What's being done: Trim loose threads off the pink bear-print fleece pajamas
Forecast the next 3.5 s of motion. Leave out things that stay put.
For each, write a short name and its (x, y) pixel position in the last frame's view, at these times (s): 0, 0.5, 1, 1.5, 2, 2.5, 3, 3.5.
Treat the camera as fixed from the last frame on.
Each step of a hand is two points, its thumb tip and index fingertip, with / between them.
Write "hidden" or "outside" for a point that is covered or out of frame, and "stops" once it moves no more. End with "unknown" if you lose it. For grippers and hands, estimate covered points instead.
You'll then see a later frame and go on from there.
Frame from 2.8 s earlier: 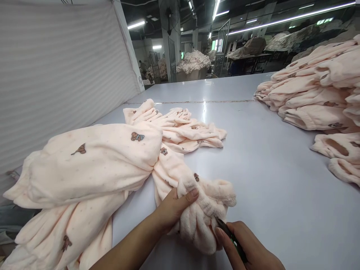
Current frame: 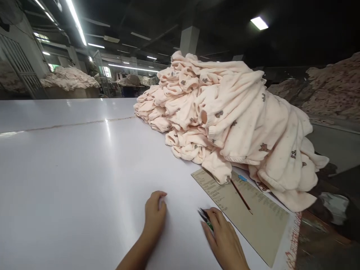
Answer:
green thread snips: (207, 221) (214, 233) stops
red and black pencil: (241, 195) (243, 195) (265, 210) (260, 212) (258, 207) (259, 211) (260, 209) (236, 193)
left hand: (163, 203)/(167, 197) (208, 198)/(207, 187) (205, 200)/(206, 189) (205, 201)/(206, 189) (204, 200)/(206, 189) (205, 200)/(206, 189) (204, 201)/(206, 189) (202, 194)/(204, 185)
right hand: (205, 223)/(206, 212) (246, 205)/(250, 210) (262, 220)/(269, 226) (235, 198)/(238, 213) (230, 198)/(239, 214) (230, 202)/(240, 217) (237, 197)/(239, 210) (235, 202)/(238, 208)

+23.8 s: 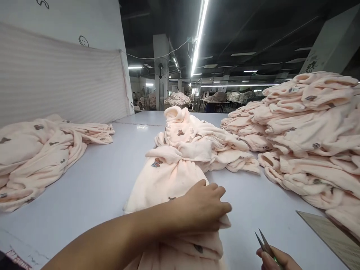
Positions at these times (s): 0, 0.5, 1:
left hand: (227, 222)/(224, 214) (203, 184)/(193, 181) (194, 194)/(194, 191)

